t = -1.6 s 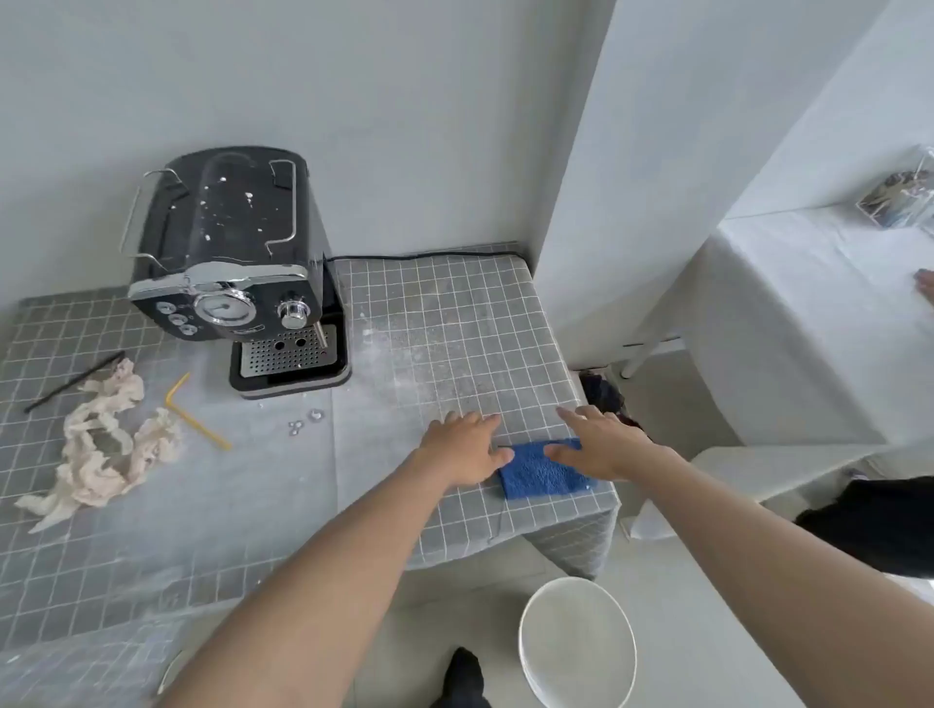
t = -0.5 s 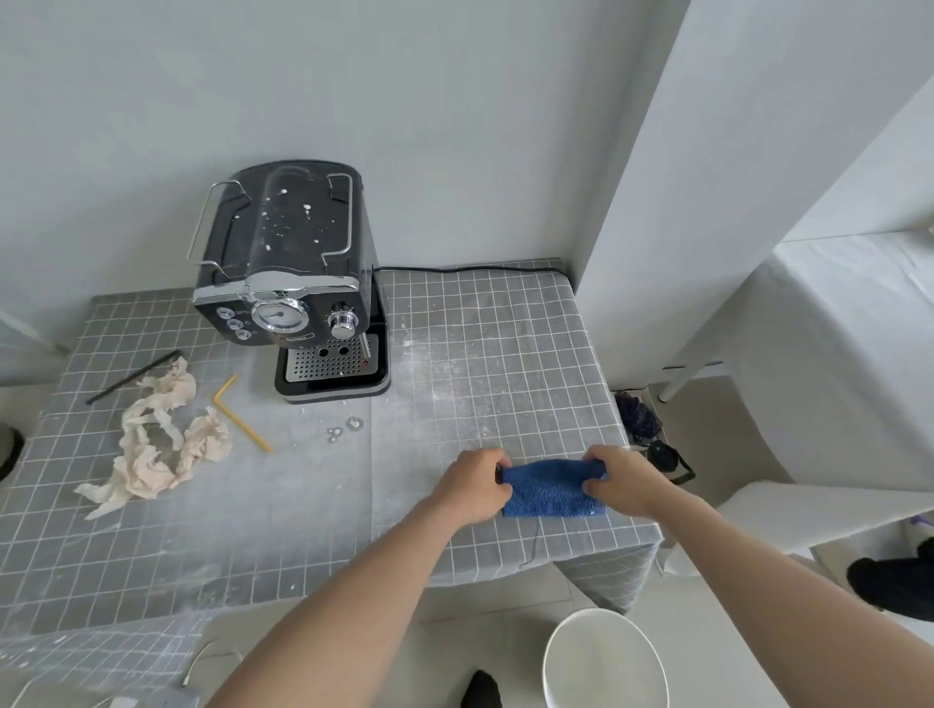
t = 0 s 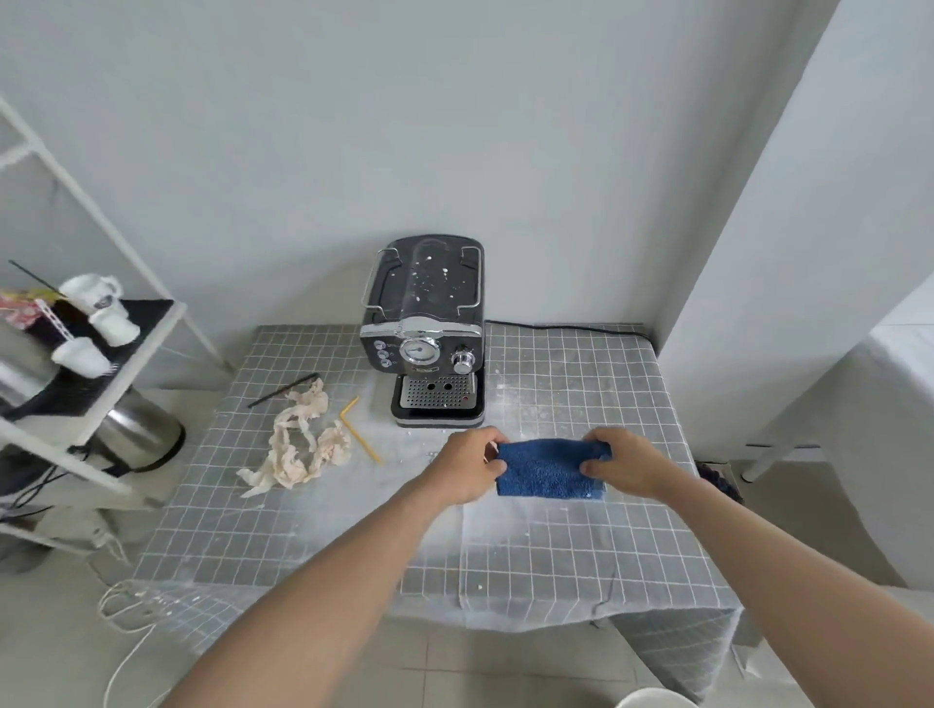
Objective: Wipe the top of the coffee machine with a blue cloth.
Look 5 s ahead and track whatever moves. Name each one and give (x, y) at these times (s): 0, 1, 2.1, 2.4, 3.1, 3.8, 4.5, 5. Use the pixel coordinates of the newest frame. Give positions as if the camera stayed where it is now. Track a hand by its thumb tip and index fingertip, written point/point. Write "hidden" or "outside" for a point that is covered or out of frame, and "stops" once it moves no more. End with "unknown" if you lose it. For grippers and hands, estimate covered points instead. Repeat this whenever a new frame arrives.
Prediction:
blue cloth: (552, 469) (408, 284) (427, 272) (426, 273) (428, 259) (431, 253) (434, 271) (432, 262)
left hand: (501, 465)/(509, 454) (360, 279)/(368, 258) (403, 296)/(426, 256) (438, 300)/(450, 290) (436, 292)/(452, 268) (438, 283)/(454, 246) (437, 307)/(455, 274) (436, 286)/(454, 270)
right hand: (589, 469)/(585, 460) (451, 284)/(451, 277) (470, 239)/(481, 229) (464, 238)/(474, 239) stops

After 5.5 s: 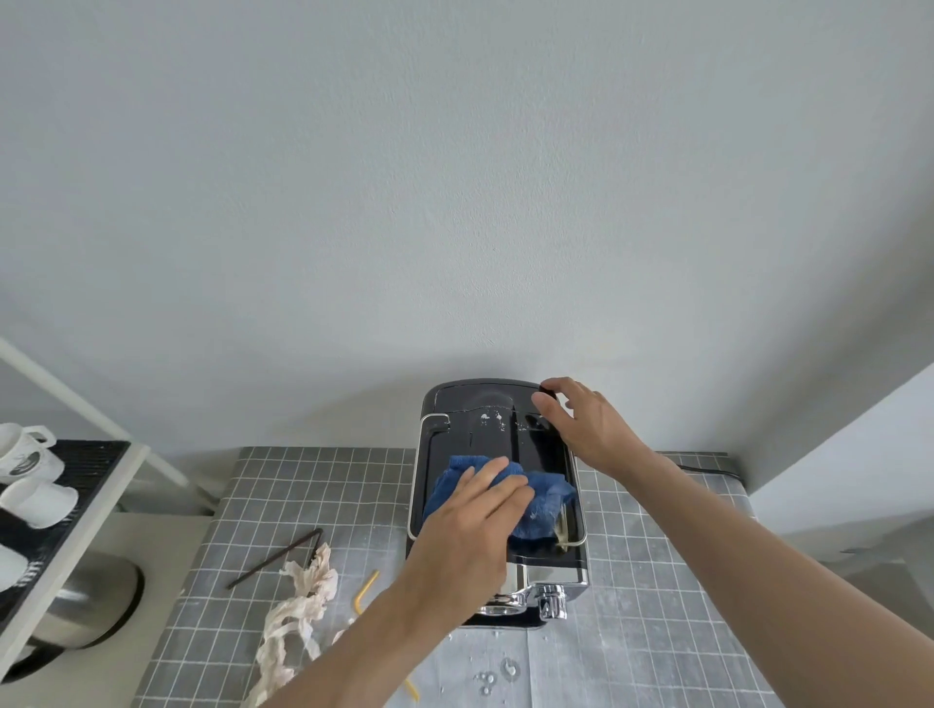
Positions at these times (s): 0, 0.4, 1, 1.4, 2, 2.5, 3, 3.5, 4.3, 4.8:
blue cloth: (511, 493) (518, 428) (523, 492) (519, 440) (514, 491) (513, 418) (508, 496) (509, 456) (515, 437) (513, 495)
left hand: (495, 528)/(526, 490) (494, 433)/(521, 404) (531, 520)/(534, 494) (505, 442)/(509, 409) (523, 514)/(532, 480) (488, 434)/(504, 384) (497, 509)/(511, 459) (500, 457)/(520, 424) (512, 431)/(522, 400) (529, 517)/(538, 473)
right hand: (540, 393)/(544, 388) (554, 398)/(544, 390) (550, 393)/(543, 391) (551, 406)/(552, 390) (567, 445)/(589, 411) (567, 443)/(581, 417) (568, 441)/(570, 412) (568, 438)/(571, 409) (577, 663)/(600, 623) (579, 662)/(603, 616)

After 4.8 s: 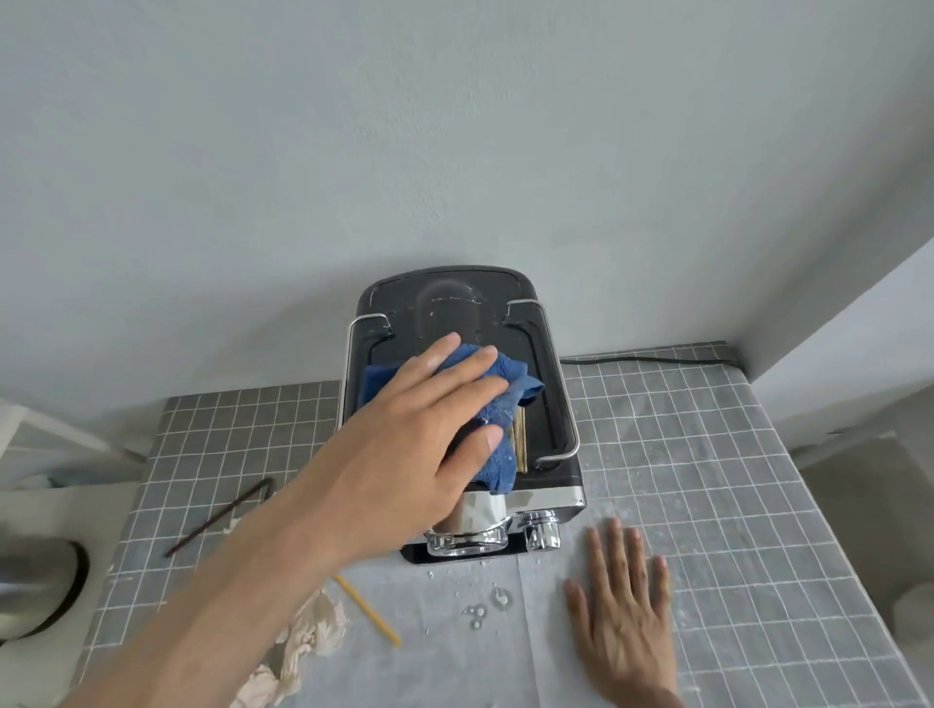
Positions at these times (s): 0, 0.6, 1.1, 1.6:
blue cloth: (474, 401) (472, 385) (458, 432) (471, 420)
left hand: (498, 427)/(508, 370) (491, 402)/(509, 356) (485, 459)/(505, 428) (476, 451)/(492, 438)

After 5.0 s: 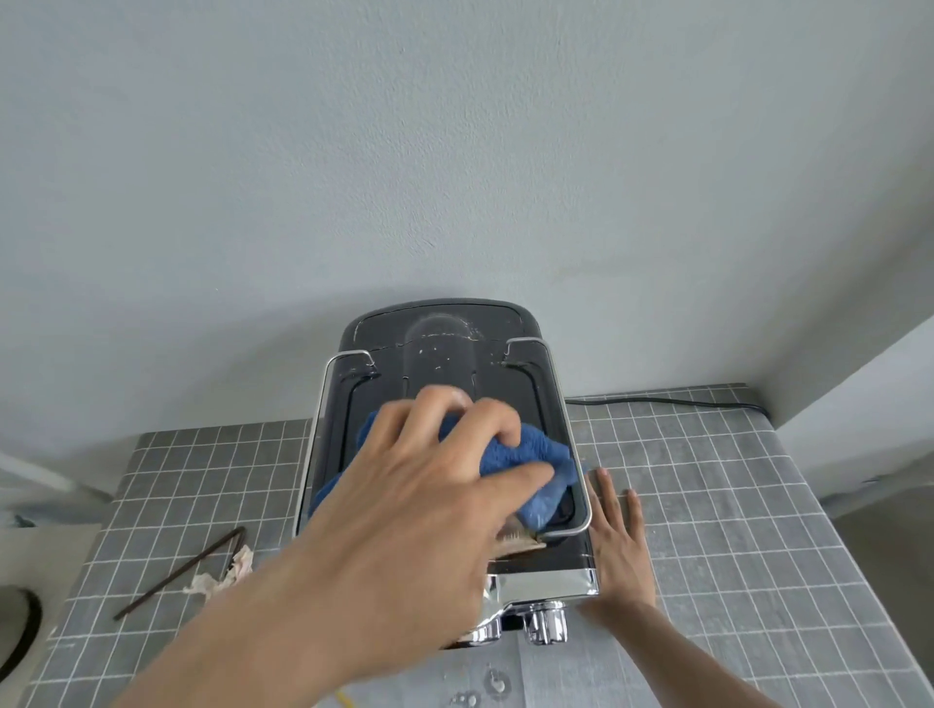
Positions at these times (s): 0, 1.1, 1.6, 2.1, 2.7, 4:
blue cloth: (482, 464) (490, 560) (491, 482) (494, 565) (495, 552) (405, 501)
left hand: (492, 528)/(544, 484) (470, 605)/(503, 581) (486, 526)/(485, 520) outside (482, 601)/(483, 609) (409, 592)/(477, 602)

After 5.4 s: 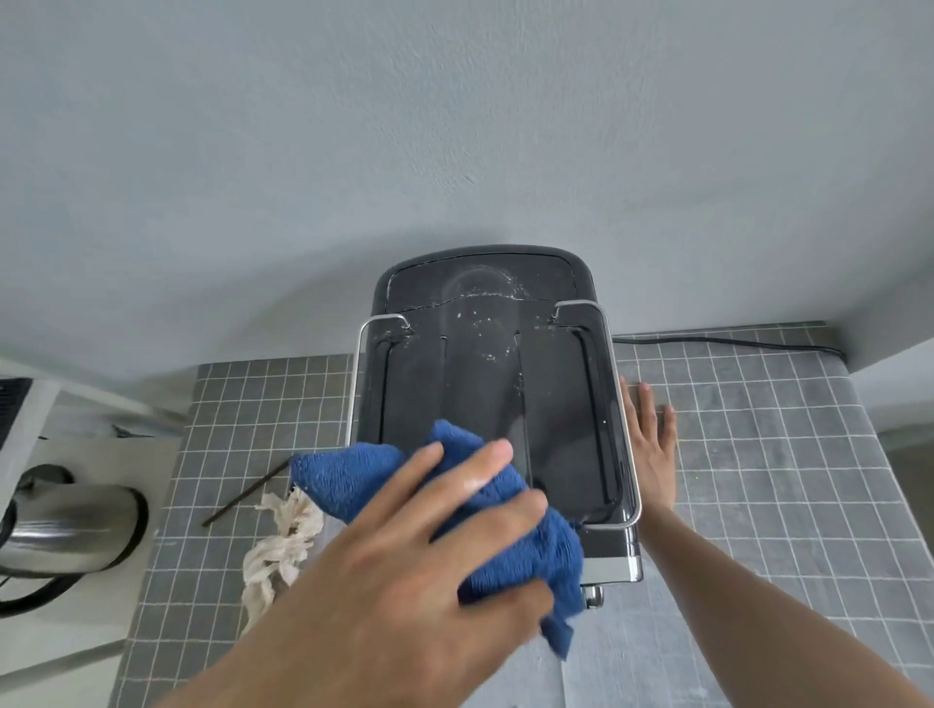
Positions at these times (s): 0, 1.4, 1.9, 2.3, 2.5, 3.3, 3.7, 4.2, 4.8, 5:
blue cloth: (455, 511) (475, 406) (488, 448) (480, 328) (466, 274) hidden hidden hidden hidden hidden
left hand: (533, 594)/(531, 601) (520, 450)/(529, 408) (538, 510)/(546, 477) (495, 359)/(527, 303) (446, 306)/(499, 252) unknown

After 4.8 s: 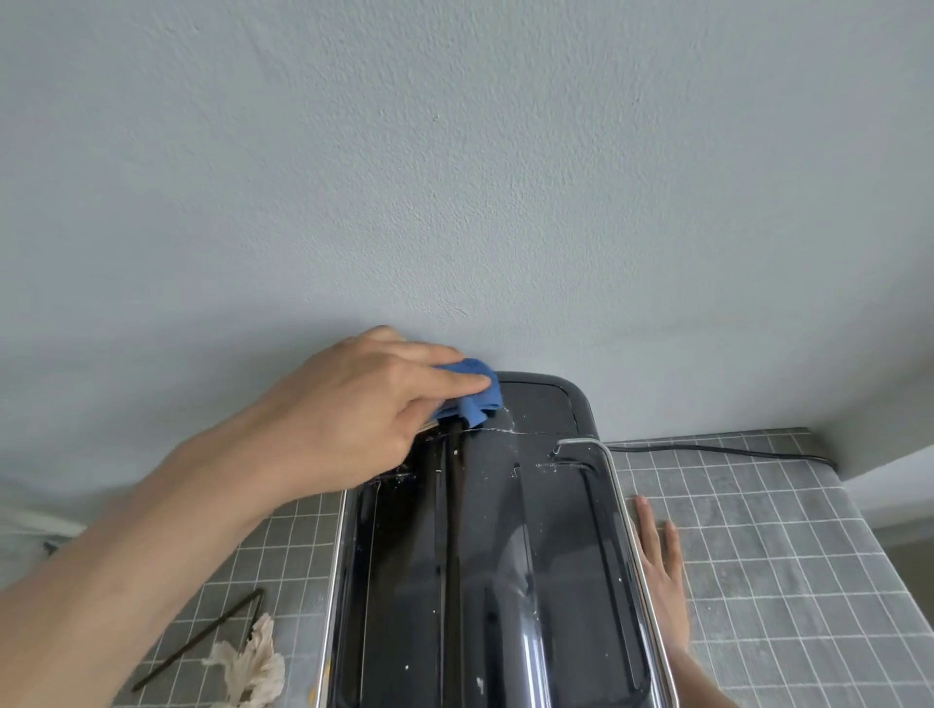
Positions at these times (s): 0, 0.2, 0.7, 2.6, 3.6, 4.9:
blue cloth: hidden hidden hidden hidden (500, 502) (539, 550)

